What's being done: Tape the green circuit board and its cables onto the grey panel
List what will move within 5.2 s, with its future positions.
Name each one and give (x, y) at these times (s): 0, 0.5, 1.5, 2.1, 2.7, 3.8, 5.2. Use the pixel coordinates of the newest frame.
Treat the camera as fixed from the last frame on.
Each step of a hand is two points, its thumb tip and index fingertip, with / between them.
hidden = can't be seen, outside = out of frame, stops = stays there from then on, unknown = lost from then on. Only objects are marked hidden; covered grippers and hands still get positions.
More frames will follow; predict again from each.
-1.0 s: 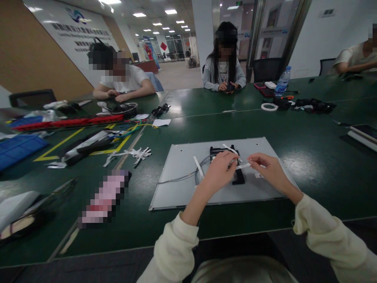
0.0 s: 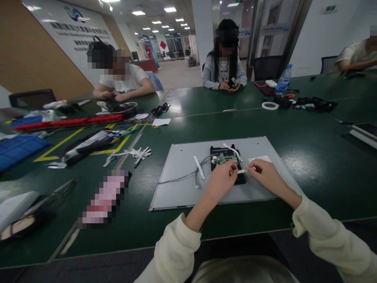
left hand: (236, 171)/(239, 171) (234, 173)/(233, 170) (208, 165)/(207, 166) (194, 159)/(195, 158) (195, 160)/(195, 151) (193, 156)/(190, 148) (188, 153)/(184, 148)
right hand: (248, 169)/(250, 173) (247, 171)/(250, 175) (255, 170)/(254, 170) (241, 187)/(231, 178) (241, 186)/(231, 178) (199, 174)/(198, 173) (204, 177)/(203, 173)

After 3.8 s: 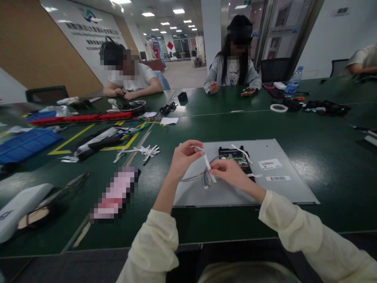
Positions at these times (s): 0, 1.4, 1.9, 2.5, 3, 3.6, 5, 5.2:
white tape strip: (208, 165) (207, 161) (205, 159) (204, 157) (205, 159) (205, 158) (209, 164) (209, 163)
left hand: (205, 154)/(202, 147) (200, 151)/(195, 146) (197, 150)/(192, 145) (196, 150)/(190, 144) (198, 150)/(193, 145) (201, 152)/(196, 147) (211, 160)/(210, 160) (210, 164)/(211, 161)
right hand: (210, 172)/(208, 172) (215, 177)/(214, 172) (219, 173)/(212, 165) (217, 167)/(213, 166) (214, 167)/(212, 171) (212, 166)/(208, 169) (216, 175)/(212, 162) (217, 178)/(209, 169)

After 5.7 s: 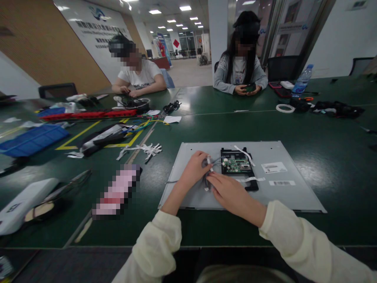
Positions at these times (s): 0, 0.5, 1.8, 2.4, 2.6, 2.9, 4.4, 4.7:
grey metal panel: (237, 175) (237, 175) (237, 175) (237, 175) (237, 175) (237, 175) (269, 164) (279, 162)
green circuit board in black bracket with cables: (237, 164) (237, 164) (237, 164) (237, 164) (237, 164) (237, 164) (262, 147) (272, 146)
left hand: (211, 165)/(212, 159) (211, 163)/(208, 150) (208, 166)/(211, 164) (207, 165)/(211, 163) (206, 162)/(210, 161) (198, 155)/(203, 153) stops
right hand: (214, 188)/(206, 179) (213, 190)/(206, 181) (214, 192)/(206, 184) (213, 195)/(206, 186) (207, 211)/(202, 189) (206, 212)/(198, 191) (226, 164)/(222, 153) (235, 157)/(232, 147)

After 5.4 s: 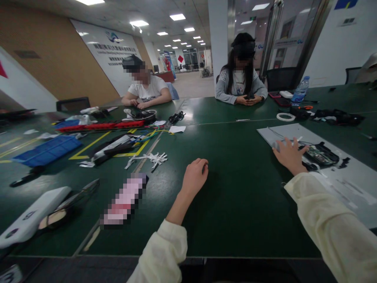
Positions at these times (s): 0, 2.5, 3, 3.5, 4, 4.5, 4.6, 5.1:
grey metal panel: (324, 164) (333, 164) stops
green circuit board in black bracket with cables: (321, 155) hidden hidden (297, 145) (243, 166) (238, 172) stops
white tape strip: hidden hidden hidden (271, 136) (216, 167) (212, 171) stops
left hand: (206, 166)/(210, 165) (210, 170)/(213, 171) (210, 170)/(213, 172) (210, 169)/(213, 170) (207, 160)/(207, 157) (213, 168)/(209, 162) (212, 168)/(209, 161) (224, 175)/(220, 154)

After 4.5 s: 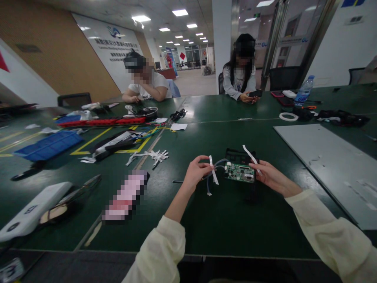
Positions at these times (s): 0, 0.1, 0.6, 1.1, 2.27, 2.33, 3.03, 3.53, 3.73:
white tape strip: hidden hidden hidden hidden hidden (308, 154) (236, 171) (228, 192) (227, 189)
left hand: (214, 167)/(210, 160) (214, 167)/(210, 160) (226, 174)/(223, 152) (242, 189)/(240, 159) (243, 188)/(238, 160) unknown

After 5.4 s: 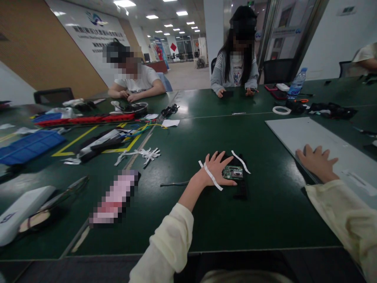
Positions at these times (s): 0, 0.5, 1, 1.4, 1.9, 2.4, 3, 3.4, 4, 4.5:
grey metal panel: (323, 156) (315, 157) (269, 164) (251, 168) (246, 167) stops
green circuit board in black bracket with cables: (233, 171) (233, 167) (229, 162) (228, 162) (226, 161) (223, 153) (232, 150) (245, 157) (241, 159) (241, 159)
white tape strip: (213, 177) (209, 174) (201, 173) (200, 175) (196, 175) (188, 172) (209, 163) (226, 163) (174, 218) (178, 233)
white tape strip: (200, 164) (200, 164) (200, 164) (200, 164) (200, 164) (200, 164) (200, 164) (200, 164) (200, 164) (204, 192)
left hand: (237, 185)/(233, 156) (236, 182)/(233, 150) (231, 176)/(225, 143) (229, 175)/(225, 142) (228, 175)/(222, 140) (225, 169)/(218, 132) (235, 164)/(228, 133) (248, 170)/(242, 142) (203, 193)/(198, 183) (191, 203)/(195, 205)
right hand: (296, 151)/(302, 149) (282, 159)/(288, 150) (251, 177)/(251, 160) (242, 187)/(238, 166) (242, 187)/(236, 167) (241, 188)/(235, 167) (246, 176)/(239, 161) (259, 154)/(257, 144) (254, 162)/(251, 150) (254, 162)/(252, 150)

